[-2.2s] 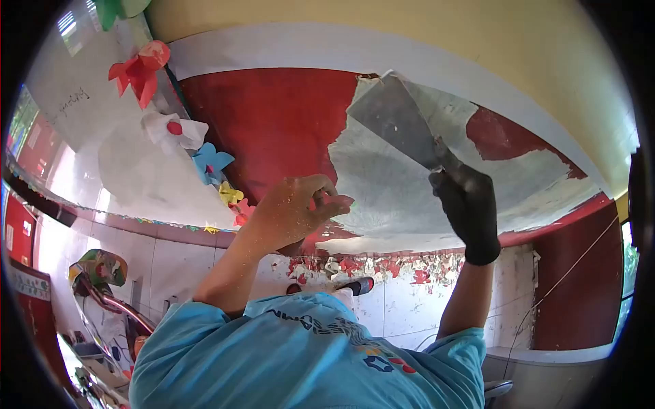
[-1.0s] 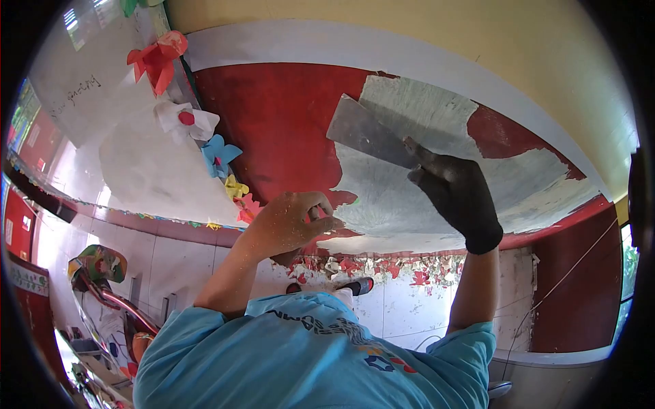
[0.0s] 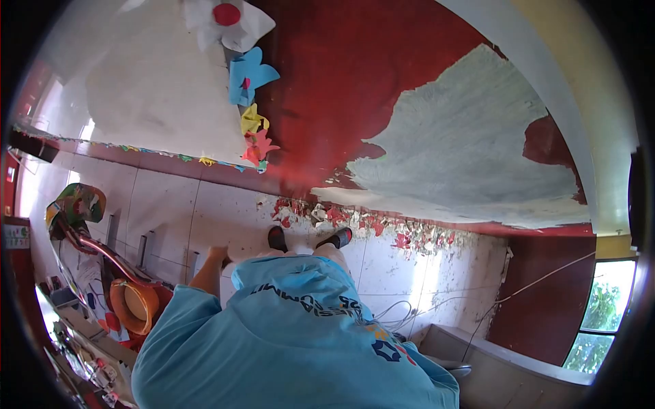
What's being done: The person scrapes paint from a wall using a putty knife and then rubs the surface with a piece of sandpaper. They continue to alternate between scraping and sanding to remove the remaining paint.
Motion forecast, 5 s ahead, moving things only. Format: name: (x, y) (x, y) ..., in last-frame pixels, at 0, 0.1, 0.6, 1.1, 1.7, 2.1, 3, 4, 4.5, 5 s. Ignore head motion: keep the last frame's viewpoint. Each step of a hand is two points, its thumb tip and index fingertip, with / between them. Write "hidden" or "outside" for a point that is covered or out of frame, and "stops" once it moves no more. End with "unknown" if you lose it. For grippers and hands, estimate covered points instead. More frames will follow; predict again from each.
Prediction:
metal putty knife with wooden handle: (377, 227) (380, 236) (388, 267) (393, 281) (397, 294) (443, 244) (435, 196) (410, 183) (404, 177) (407, 175)
reddish-brown piece of sandpaper: (226, 263) (226, 274) (251, 268) (262, 325) (295, 268) (250, 279) (387, 217) (400, 197) stops
left hand: (229, 241)/(229, 248) (226, 256)/(227, 263) (249, 255)/(248, 260) (263, 317)/(254, 318) (293, 254)/(293, 254) (248, 261)/(246, 259) (388, 186)/(392, 197) (387, 165)/(405, 174) (381, 163)/(402, 171) (385, 164)/(408, 173)
right hand: (371, 287)/(373, 284) (373, 289)/(375, 285) (388, 273)/(388, 265) (389, 310)/(385, 310) (398, 294)/(394, 291) (440, 256)/(438, 245) (446, 227)/(441, 205) (420, 215)/(413, 191) (413, 212)/(404, 202) (418, 209)/(411, 192)

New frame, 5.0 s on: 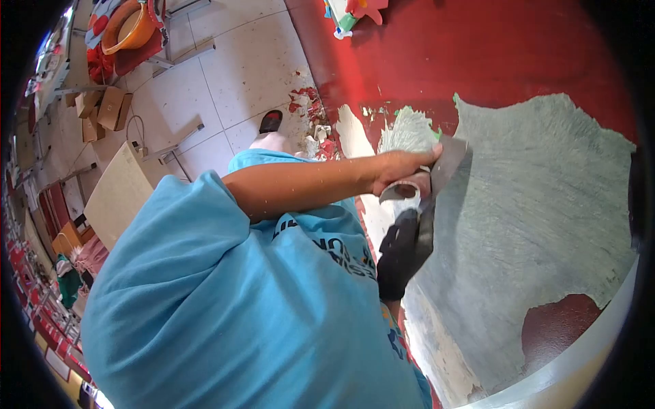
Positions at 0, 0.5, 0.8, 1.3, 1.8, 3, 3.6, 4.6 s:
metal putty knife with wooden handle: (438, 182) (440, 186) (441, 189) (440, 169) (448, 186) (451, 166) (455, 188) (451, 170)
reddish-brown piece of sandpaper: (409, 187) (410, 191) (410, 194) (410, 178) (417, 192) (422, 182) stops
left hand: (436, 150)/(438, 183) (440, 153)/(438, 187) (439, 157)/(437, 192) (437, 135)/(443, 175) (445, 147)/(448, 185) (445, 126)/(460, 169) (452, 137)/(456, 172) (449, 129)/(454, 169)
right hand: (409, 215)/(420, 198) (414, 217)/(417, 202) (414, 222)/(428, 205) (415, 206)/(420, 189) (426, 219)/(422, 213) (429, 213)/(445, 189) (435, 221)/(438, 203) (429, 211)/(449, 187)

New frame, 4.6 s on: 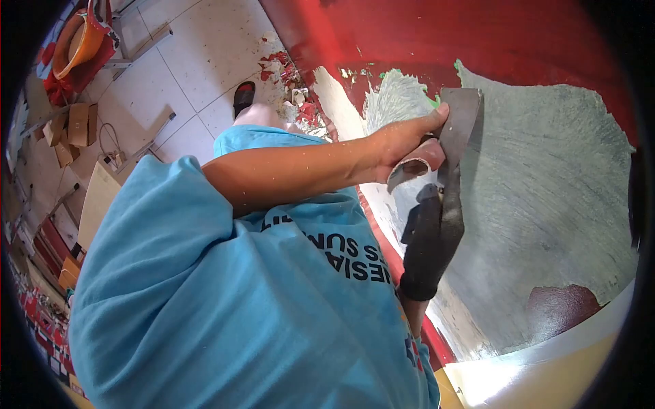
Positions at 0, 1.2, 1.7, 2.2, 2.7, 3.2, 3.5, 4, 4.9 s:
metal putty knife with wooden handle: (454, 148) (455, 166) (446, 170) (446, 150) (452, 172) (449, 165) (439, 135) (415, 119) (395, 175)
reddish-brown piece of sandpaper: (419, 162) (418, 174) (410, 176) (415, 162) (419, 182) (415, 172) (408, 153) (375, 115) (319, 116)
left hand: (452, 101)/(458, 149) (447, 124)/(456, 166) (441, 125)/(447, 161) (439, 113)/(455, 148) (444, 118)/(458, 157) (442, 125)/(455, 160) (429, 91)/(453, 133) (400, 65)/(413, 95) (392, 60)/(374, 102)
right hand: (432, 195)/(452, 165) (429, 210)/(451, 187) (418, 203)/(439, 177) (425, 196)/(447, 170) (423, 216)/(452, 188) (422, 213)/(449, 183) (418, 182)/(444, 150) (405, 163)/(424, 130) (392, 217)/(406, 177)

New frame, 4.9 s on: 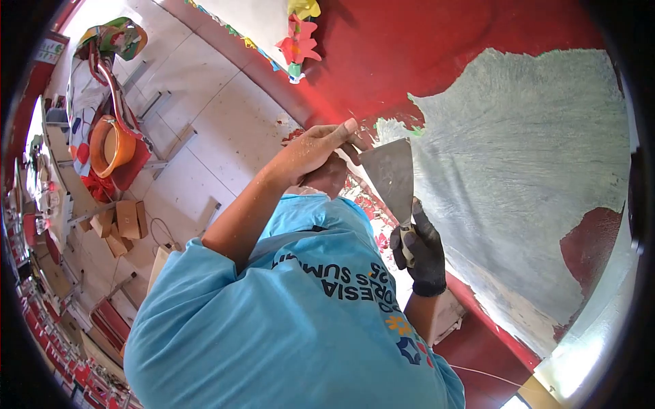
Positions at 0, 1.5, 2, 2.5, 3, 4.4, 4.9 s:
metal putty knife with wooden handle: (399, 199) (396, 304) (394, 279) (385, 269) (392, 286) (354, 279) (377, 271)
reddish-brown piece of sandpaper: (326, 175) (375, 255) (382, 255) (390, 249) (376, 216) (335, 250) (322, 223)
left hand: (356, 120)/(363, 152) (378, 249)/(375, 243) (389, 248)/(383, 241) (398, 237)/(389, 234) (378, 203)/(378, 193) (350, 246)/(352, 242) (322, 215)/(323, 203)
right hand: (407, 231)/(410, 198) (394, 326)/(401, 312) (391, 302)/(398, 288) (386, 293)/(391, 276) (393, 316)/(379, 305) (352, 296)/(363, 278) (372, 280)/(378, 271)

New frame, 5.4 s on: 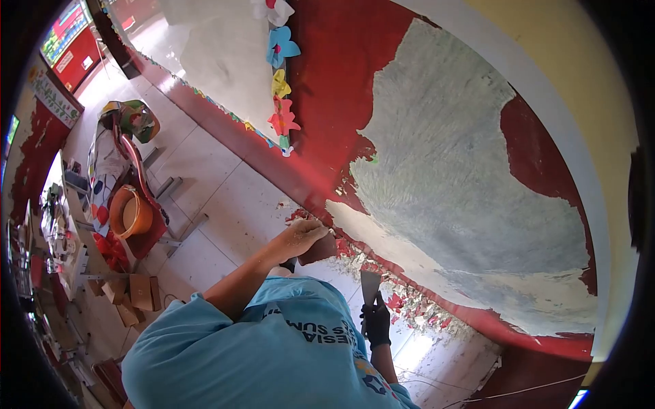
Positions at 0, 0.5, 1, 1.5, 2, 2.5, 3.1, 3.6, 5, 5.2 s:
metal putty knife with wooden handle: (369, 296) (381, 247) (429, 250) (506, 248) (527, 236) (535, 235) (529, 225) (539, 223) stops
reddish-brown piece of sandpaper: (319, 247) (303, 227) (317, 221) (406, 260) (470, 278) (475, 276) (469, 283) (480, 286) (488, 302) (488, 303)
left hand: (326, 231)/(323, 239) (320, 206)/(310, 220) (341, 211)/(328, 216) (432, 254)/(426, 247) (496, 268)/(488, 264) (500, 251)/(486, 258) (494, 252)/(486, 258) (502, 257)/(487, 267) (503, 270)/(491, 281) (504, 270)/(491, 282)
right hand: (366, 307)/(376, 294) (378, 260)/(376, 252) (423, 255)/(426, 245) (505, 253)/(508, 241) (535, 241)/(532, 234) (541, 233)/(560, 240) (525, 224)/(539, 217) (544, 227)/(564, 215) (542, 232)/(545, 218) (544, 231)/(560, 215)

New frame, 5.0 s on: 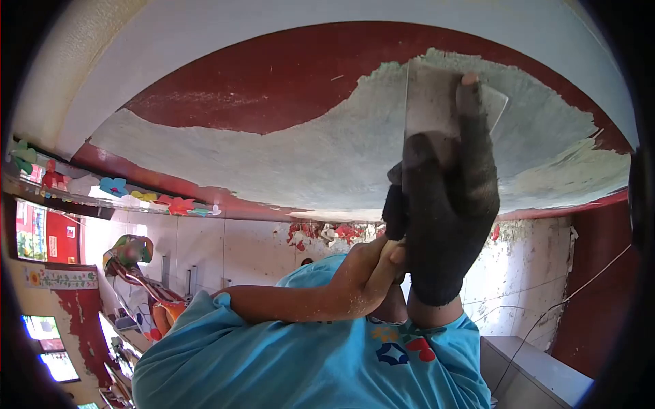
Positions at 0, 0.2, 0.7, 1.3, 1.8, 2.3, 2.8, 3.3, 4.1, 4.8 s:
metal putty knife with wooden handle: (428, 133) (430, 130) (425, 130) (420, 142) (419, 137) (417, 131) (418, 128) (421, 155) (422, 150) (422, 136)
left hand: (399, 249)/(400, 262) (401, 247)/(404, 262) (397, 249)/(404, 263) (397, 250)/(403, 262) (395, 245)/(407, 255) (398, 250)/(410, 258) (400, 249)/(417, 251) (382, 247)/(389, 263) (386, 255)/(407, 252) (389, 253)/(408, 247)
right hand: (414, 159)/(409, 125) (413, 157)/(438, 93) (414, 153)/(432, 95) (409, 154)/(431, 100) (417, 148)/(450, 84) (408, 144)/(434, 85) (410, 151)/(447, 78) (405, 183)/(466, 128) (407, 163)/(480, 104) (408, 157)/(476, 105)

